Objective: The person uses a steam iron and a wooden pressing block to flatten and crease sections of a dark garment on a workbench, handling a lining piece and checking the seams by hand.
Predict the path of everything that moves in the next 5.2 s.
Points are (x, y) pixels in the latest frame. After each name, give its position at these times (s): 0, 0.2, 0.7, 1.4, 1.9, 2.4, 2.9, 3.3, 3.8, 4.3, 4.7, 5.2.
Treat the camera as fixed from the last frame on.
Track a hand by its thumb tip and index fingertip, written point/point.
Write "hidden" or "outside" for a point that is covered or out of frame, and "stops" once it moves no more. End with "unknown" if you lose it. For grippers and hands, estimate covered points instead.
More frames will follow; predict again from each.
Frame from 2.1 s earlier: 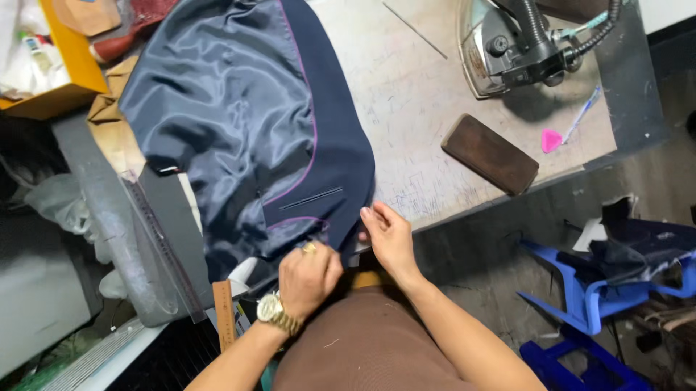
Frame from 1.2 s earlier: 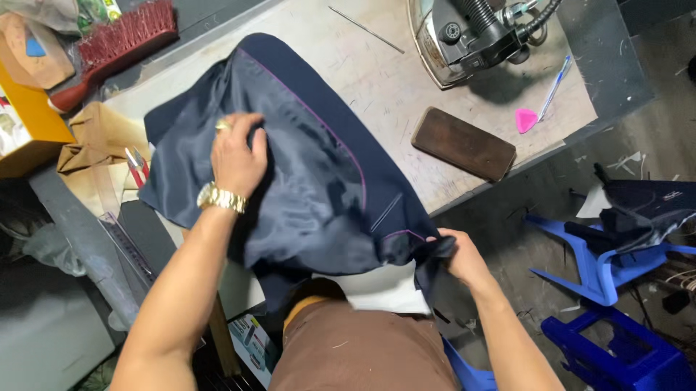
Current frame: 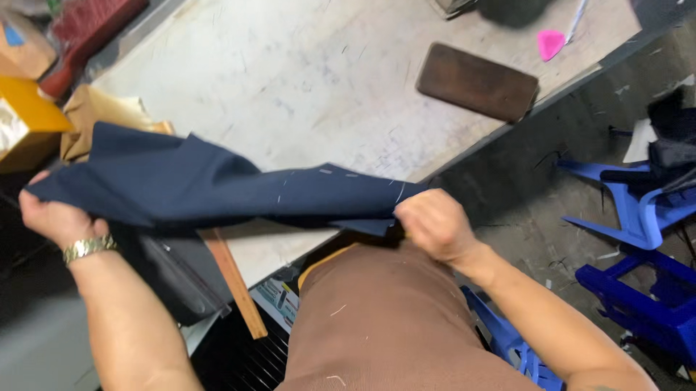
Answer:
navy jacket panel with satin lining: (223, 187) (221, 186) (262, 172) (281, 185) (312, 178) (333, 167) (317, 170) (312, 179) (328, 173) (334, 168) stops
flat brown wooden pressing block: (477, 83) (477, 83) (477, 83) (477, 83) (477, 83) (470, 79) (362, 34) (316, 4) stops
left hand: (63, 176)/(48, 172) (54, 170)/(42, 169) outside (128, 130)/(123, 126) (164, 126)/(164, 131) (197, 134)/(182, 123) (308, 110)/(295, 81) (221, 120)/(197, 103) (240, 142)/(223, 128) (215, 62)/(208, 49) outside outside
right hand: (406, 214)/(400, 213) (366, 228)/(363, 214) (524, 152)/(525, 147) (412, 186)/(434, 167) (435, 150)/(444, 164) (471, 103)/(480, 97) (329, 52)/(328, 34) (366, 110)/(369, 92) (328, 38)/(325, 15) (314, 34)/(312, 12) (330, 19)/(332, 1) (352, 13)/(341, 13)

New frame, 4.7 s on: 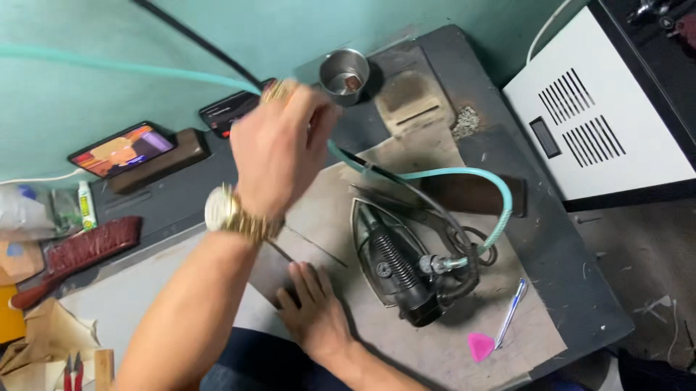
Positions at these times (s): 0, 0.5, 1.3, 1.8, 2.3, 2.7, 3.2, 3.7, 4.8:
small brown dampening sponge: (351, 83) hidden hidden hidden hidden (146, 324) (220, 325) (221, 323) (189, 323)
left hand: (332, 100)/(318, 113) (352, 73)/(352, 73) (356, 76)/(351, 72) (354, 77)/(350, 73) (271, 157)/(267, 157) (153, 326)/(140, 316) (228, 330)/(226, 320) (227, 326)/(224, 316) (196, 326)/(196, 313)
right hand: (278, 307)/(282, 294) (300, 301)/(294, 292) (300, 312)/(296, 275) (294, 298)/(289, 293) (294, 291)/(295, 277) (270, 335)/(264, 330) (245, 380)/(242, 372) (246, 382)/(243, 378) (203, 368)/(193, 360)

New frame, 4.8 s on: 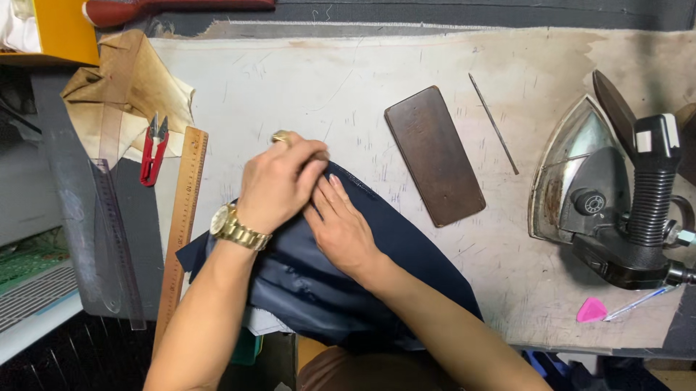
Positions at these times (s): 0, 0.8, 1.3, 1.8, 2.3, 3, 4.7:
small brown dampening sponge: (322, 156) (329, 161) (273, 140) (295, 159) (315, 151) (285, 156) hidden
left hand: (324, 163)/(328, 148) (330, 168)/(332, 159) (275, 142)/(276, 130) (297, 165)/(301, 153) (314, 159)/(317, 155) (286, 163)/(285, 153) unknown
right hand: (311, 210)/(302, 196) (309, 213)/(302, 202) (293, 209)/(285, 188) (286, 207)/(288, 189) (296, 219)/(291, 196) (321, 238)/(324, 226) (406, 207)/(422, 192)

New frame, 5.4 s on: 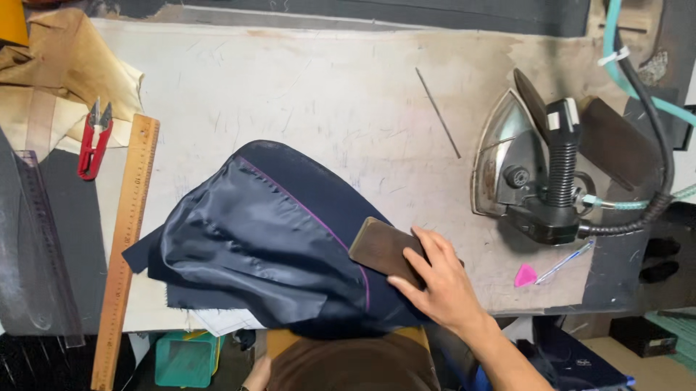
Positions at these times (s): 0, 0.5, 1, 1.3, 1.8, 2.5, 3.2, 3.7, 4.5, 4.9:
steam iron: (533, 172) (533, 172) (504, 182) (501, 178) (501, 178) (501, 178) (421, 177) (391, 174) (372, 164) (375, 164)
right hand: (397, 267)/(408, 242) (484, 126)/(507, 105) (502, 165)/(510, 158) (366, 213)/(363, 200) (317, 205)/(319, 189) (319, 204)/(317, 187) (418, 205)/(429, 174) (352, 197)/(373, 164) (324, 181)/(347, 150) (332, 186)/(348, 151)

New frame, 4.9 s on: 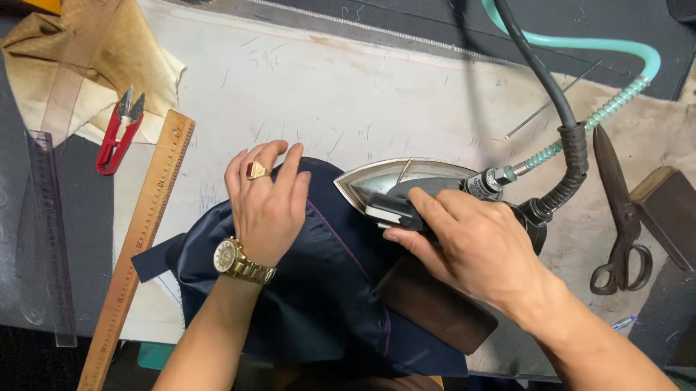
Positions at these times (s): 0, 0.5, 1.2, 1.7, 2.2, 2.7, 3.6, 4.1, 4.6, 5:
left hand: (304, 168)/(300, 148) (315, 165)/(315, 168) (310, 158)/(301, 166) (310, 158)/(303, 166) (302, 154)/(302, 164) (301, 154)/(298, 163) (297, 153)/(295, 161) (298, 151)/(297, 145) (296, 173)/(304, 160) (300, 170)/(308, 162)
right hand: (392, 237)/(418, 200) (342, 173)/(339, 161) (318, 169)/(317, 164) (320, 168)/(318, 162) (324, 148)/(316, 139) (329, 164)/(320, 154) (312, 157)/(303, 158) (320, 156)/(325, 146) (328, 154)/(341, 150) (418, 255)/(428, 199)

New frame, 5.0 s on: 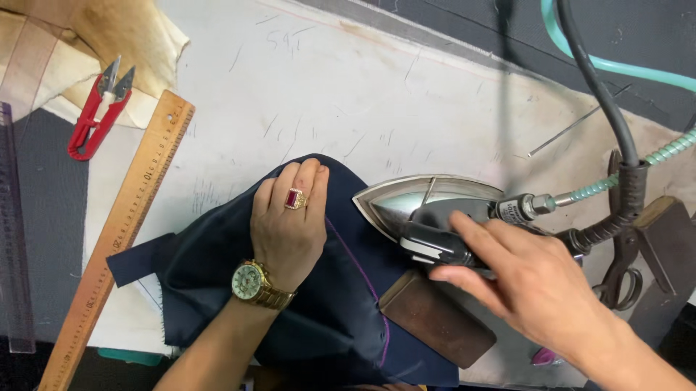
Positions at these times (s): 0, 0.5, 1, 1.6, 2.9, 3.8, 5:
thick dark wooden pressing block: (667, 239) (667, 239) (667, 239) (667, 239) outside (226, 73) (196, 101)
steam iron: (451, 223) (415, 204) (418, 204) (374, 194) (447, 275) (370, 208) (350, 199)
left hand: (317, 175)/(326, 167) (310, 186)/(318, 174) (302, 202)/(318, 183) (300, 204)/(302, 203) outside (236, 129)/(205, 72) (442, 350)/(456, 332)
right hand: (441, 279)/(455, 219) (426, 258)/(445, 210) (405, 240)/(423, 188) (347, 210)/(384, 187) (690, 265)/outside (329, 232)/(357, 172) (306, 193)/(356, 185)

